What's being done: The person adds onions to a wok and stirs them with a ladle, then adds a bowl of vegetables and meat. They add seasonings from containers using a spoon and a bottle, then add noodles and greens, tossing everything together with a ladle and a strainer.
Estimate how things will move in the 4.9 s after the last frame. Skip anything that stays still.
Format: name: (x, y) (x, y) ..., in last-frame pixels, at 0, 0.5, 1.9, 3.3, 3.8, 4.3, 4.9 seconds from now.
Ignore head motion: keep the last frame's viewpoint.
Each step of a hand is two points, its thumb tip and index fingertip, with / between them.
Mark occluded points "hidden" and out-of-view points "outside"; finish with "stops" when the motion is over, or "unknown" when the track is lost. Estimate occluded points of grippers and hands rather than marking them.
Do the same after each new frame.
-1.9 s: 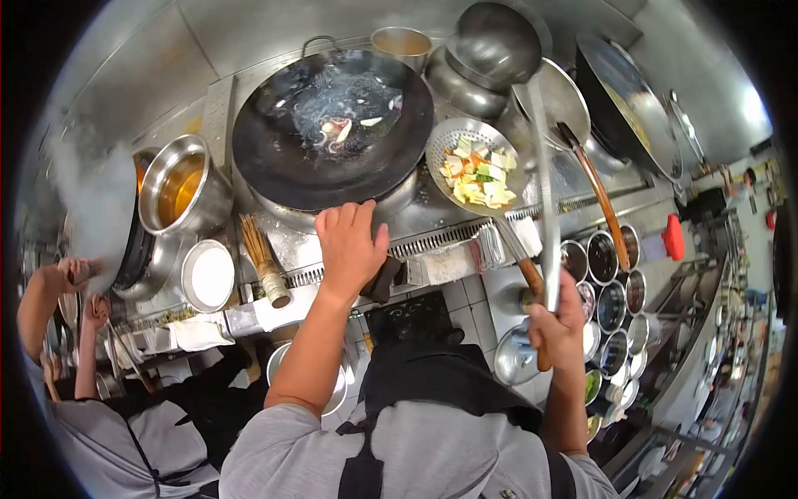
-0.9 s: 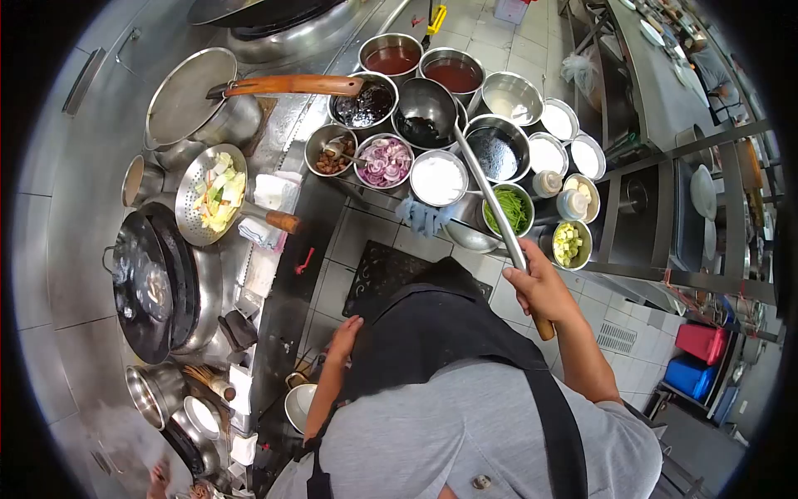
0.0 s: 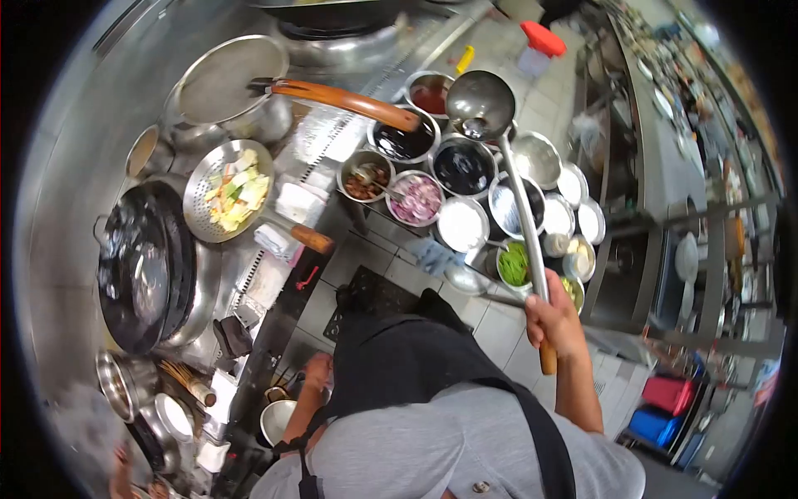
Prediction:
long steel ladle with wooden grip: (516, 185) (179, 222) (533, 276) (519, 223) (177, 214) (277, 110) (459, 181)
left hand: (332, 355)/(333, 353) (334, 274)/(326, 266) (329, 277)/(325, 276) (335, 286)/(313, 261) (331, 282)/(309, 261) (332, 319)/(332, 314) (352, 314)/(349, 314)
right hand: (529, 299)/(528, 273) (248, 300)/(247, 266) (494, 355)/(509, 338) (492, 347)/(507, 320) (257, 301)/(247, 260) (329, 247)/(336, 208) (488, 264)/(486, 238)

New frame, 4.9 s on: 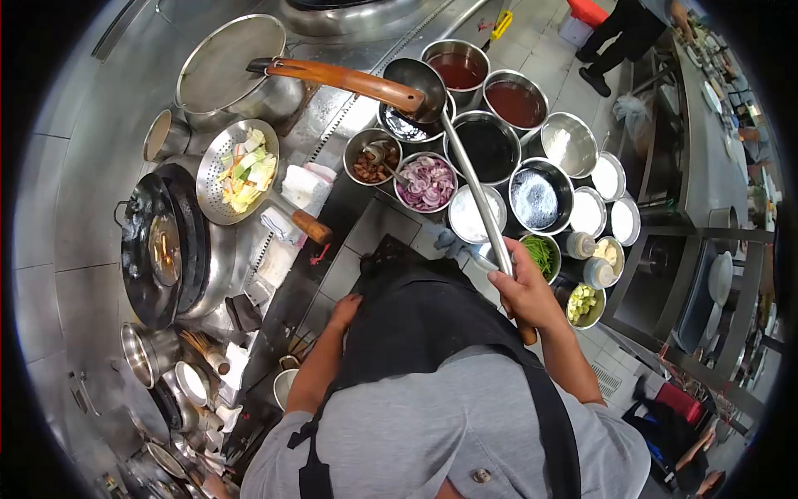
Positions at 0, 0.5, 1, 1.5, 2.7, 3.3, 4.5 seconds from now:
long steel ladle with wooden grip: (469, 172) (470, 175) (470, 180) (487, 143) (161, 286) (160, 283) (130, 271)
left hand: (362, 295)/(361, 294) (359, 307)/(357, 307) (361, 317)/(360, 314) (352, 307)/(349, 305) (187, 319)/(174, 315) (187, 316)/(175, 312) (151, 292)/(149, 264)
right hand: (493, 275)/(497, 241) (504, 272)/(505, 239) (507, 274)/(500, 245) (537, 250)/(517, 222) (196, 316)/(192, 286) (189, 306)/(184, 281) (189, 345)/(182, 308)

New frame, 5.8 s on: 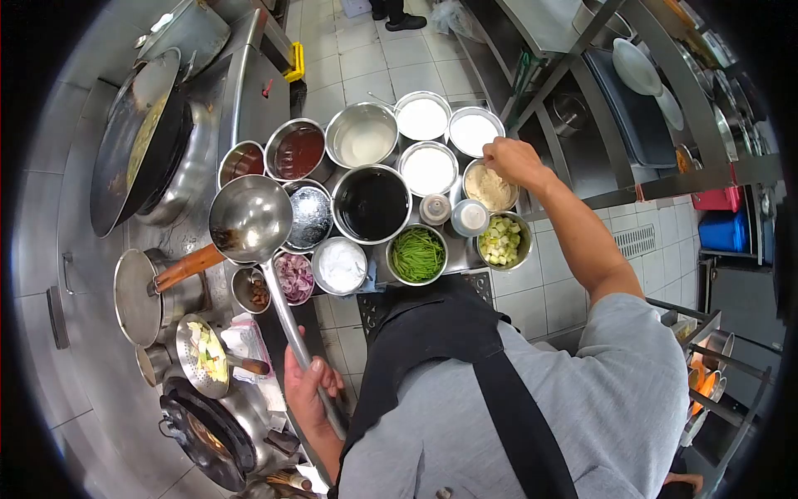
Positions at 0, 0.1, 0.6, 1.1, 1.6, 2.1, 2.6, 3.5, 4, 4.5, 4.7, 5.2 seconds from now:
long steel ladle with wooden grip: (277, 293) (278, 285) (288, 283) (302, 298) (314, 272) (326, 267) (333, 265) (349, 247) (359, 245) stops
small metal spoon: (379, 99) (379, 99) (379, 99) (380, 98) (442, 68) (451, 122) (426, 116) (442, 149) (448, 117) (517, 154) (508, 158) (516, 157)
left hand: (320, 360)/(301, 329) (318, 354)/(299, 321) (328, 355)/(310, 321) (338, 365)/(323, 333) (343, 350)/(332, 316) (353, 343)/(342, 308) (360, 344)/(348, 310) (365, 310)/(362, 277) (374, 308)/(368, 275) (373, 313)/(366, 278) (374, 311)/(363, 277) (373, 315)/(358, 276)
right hand: (488, 160)/(488, 157) (486, 157)/(486, 154) (476, 132)/(471, 119) (377, 105)/(379, 101) (454, 91)/(446, 77) (465, 112)/(464, 110) (433, 105)/(433, 104) (454, 130)/(454, 129) (477, 102)/(474, 100) (536, 149)/(533, 147) (524, 152)/(521, 150) (532, 145)/(528, 145)

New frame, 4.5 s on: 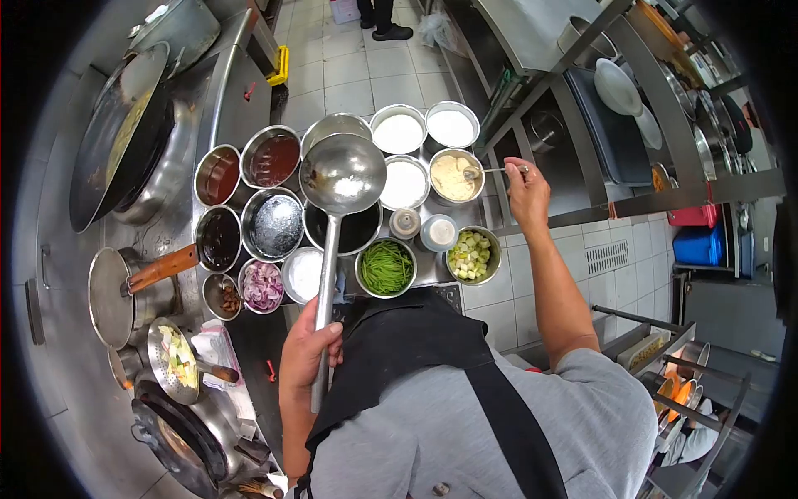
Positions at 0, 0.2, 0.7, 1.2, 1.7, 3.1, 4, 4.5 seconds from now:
long steel ladle with wooden grip: (330, 249) (331, 251) (327, 252) (333, 251) (295, 268) (276, 273) (282, 268) (256, 303)
small metal spoon: (490, 171) (480, 174) (489, 173) (468, 164) (476, 165) stops
squeeze bottle of dark sauce: (439, 232) (439, 232) (439, 232) (439, 232) (439, 232) (362, 286) (427, 231) (442, 220)
left hand: (340, 325)/(335, 290) (341, 323)/(332, 288) (340, 327)/(327, 288) (342, 324)/(336, 283) (312, 340)/(306, 303) (299, 329)/(292, 289) (299, 335)/(298, 290) (283, 367)/(276, 320)
right hand: (510, 166)/(507, 164) (497, 169)/(495, 166) (506, 162)/(501, 162) (479, 158)/(480, 149) (452, 257)/(448, 212) (364, 268)/(361, 274) (419, 260)/(426, 198) (430, 229)/(443, 185)

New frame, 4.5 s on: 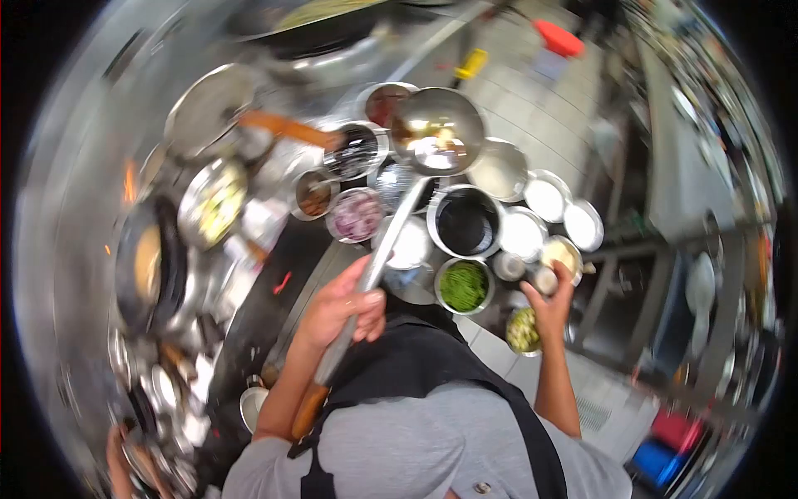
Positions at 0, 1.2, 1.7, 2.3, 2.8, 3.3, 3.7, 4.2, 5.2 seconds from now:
long steel ladle with wooden grip: (395, 227) (153, 282) (148, 241) (153, 241) (137, 243) (156, 277) (208, 239) (246, 232) (245, 229)
black wok: (147, 264) (129, 290) (130, 280) (134, 282) (136, 283) (138, 278) (143, 268) stops
left hand: (376, 293)/(392, 253) (159, 326)/(142, 319) (163, 321)/(145, 315) (162, 324)/(144, 316) (149, 320)/(151, 325) (149, 319)/(149, 326) (150, 309)/(150, 314) (199, 345)/(195, 342) outside
right hand: (525, 284)/(556, 262) (153, 306)/(156, 295) (159, 265)/(151, 250) (166, 269)/(158, 252) (177, 295)/(160, 274) (186, 323)/(184, 306) (246, 291)/(237, 258) (298, 267)/(303, 271) (329, 394)/(334, 390)

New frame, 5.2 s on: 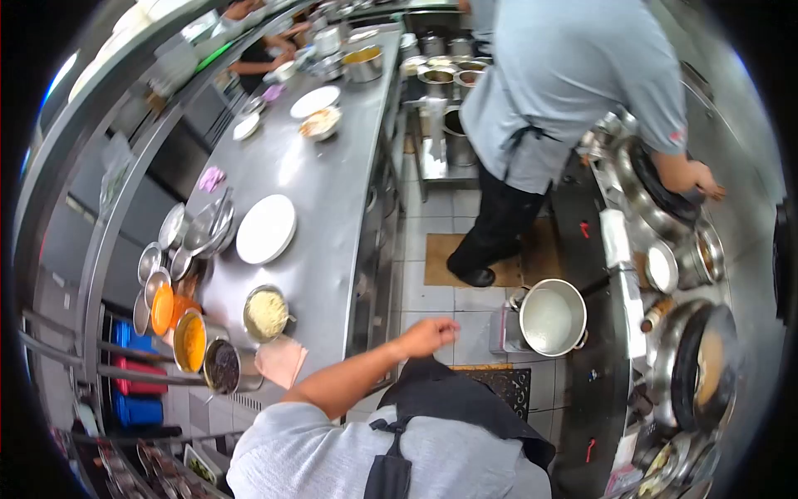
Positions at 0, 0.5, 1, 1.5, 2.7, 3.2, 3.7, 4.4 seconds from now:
small steel noodle bowl: (266, 313) (266, 313) (267, 295) (480, 316) (750, 350) (727, 334) (489, 311) (238, 297)
clump of yellow noodles: (267, 312) (267, 312) (272, 296) (468, 318) (707, 361) (707, 361) (707, 361) hidden
left hand: (456, 337)/(458, 330) (286, 317)/(302, 318) (270, 316)/(271, 314) (449, 325)/(453, 325) (747, 348)/(746, 343) (720, 313)/(715, 316) (477, 334)/(474, 330) (245, 317)/(250, 314)
right hand: (513, 410)/(510, 412) (496, 368)/(495, 368) (495, 369)/(497, 366) (517, 441)/(517, 440) (502, 488)/(501, 488) (549, 487)/(547, 486) (538, 481)/(533, 485) (524, 425)/(520, 431)

